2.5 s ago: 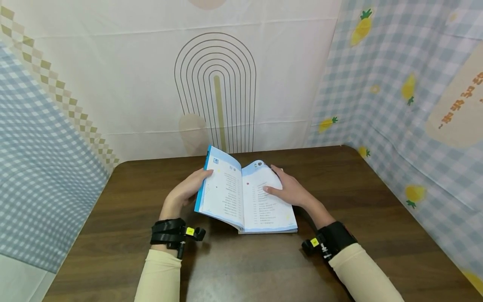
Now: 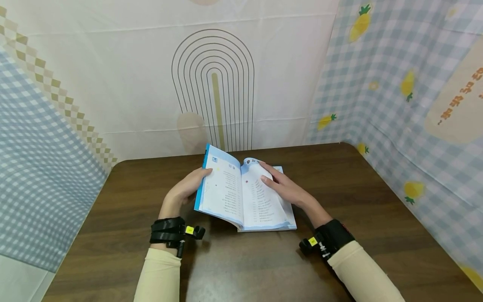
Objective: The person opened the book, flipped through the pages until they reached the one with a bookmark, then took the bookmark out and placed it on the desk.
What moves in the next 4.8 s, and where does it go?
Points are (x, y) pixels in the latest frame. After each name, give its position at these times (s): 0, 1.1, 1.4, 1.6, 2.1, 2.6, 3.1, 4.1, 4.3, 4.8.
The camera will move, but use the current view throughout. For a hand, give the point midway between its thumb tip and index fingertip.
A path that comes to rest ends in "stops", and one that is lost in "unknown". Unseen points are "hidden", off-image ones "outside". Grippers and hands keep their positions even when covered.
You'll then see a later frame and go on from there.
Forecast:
right hand: (262, 170) (268, 160) (270, 159) (267, 162) (259, 167) (250, 176) (244, 183) (243, 186) stops

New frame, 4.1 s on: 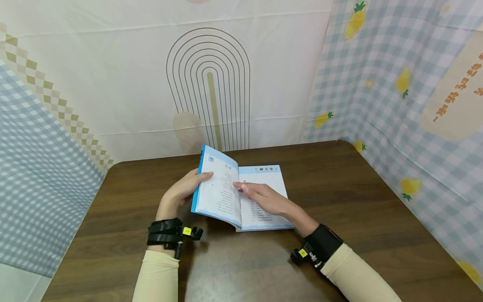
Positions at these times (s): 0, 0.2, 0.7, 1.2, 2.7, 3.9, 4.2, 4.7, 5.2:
right hand: (240, 186) (239, 186) (239, 188) (243, 188) (272, 178) (273, 180) unknown

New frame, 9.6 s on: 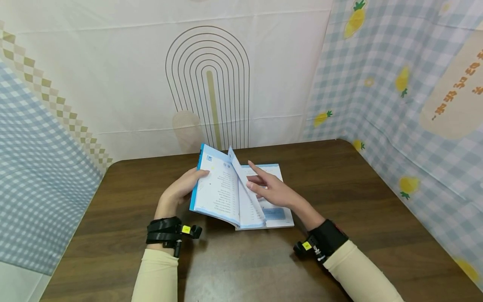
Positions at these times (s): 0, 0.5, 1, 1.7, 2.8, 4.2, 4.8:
right hand: (249, 171) (246, 178) (244, 183) (243, 186) (235, 197) (232, 202) (232, 202)

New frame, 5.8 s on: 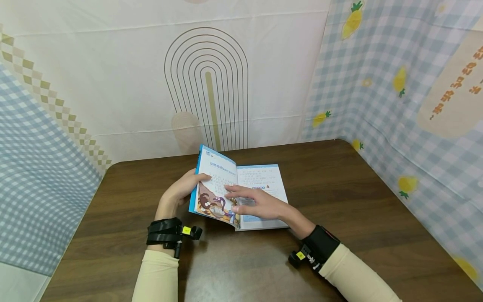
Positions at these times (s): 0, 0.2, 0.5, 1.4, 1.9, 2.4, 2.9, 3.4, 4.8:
right hand: (231, 203) (230, 203) (230, 203) (232, 195) (235, 194) (237, 192) (238, 192) (240, 191) (247, 188)

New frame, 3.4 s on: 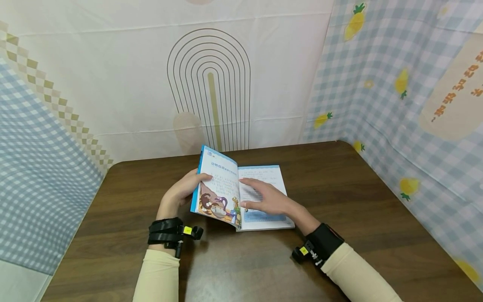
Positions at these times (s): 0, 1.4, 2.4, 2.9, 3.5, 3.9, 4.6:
right hand: (242, 191) (248, 188) (254, 186) (258, 184) (264, 181) (268, 180) (269, 181)

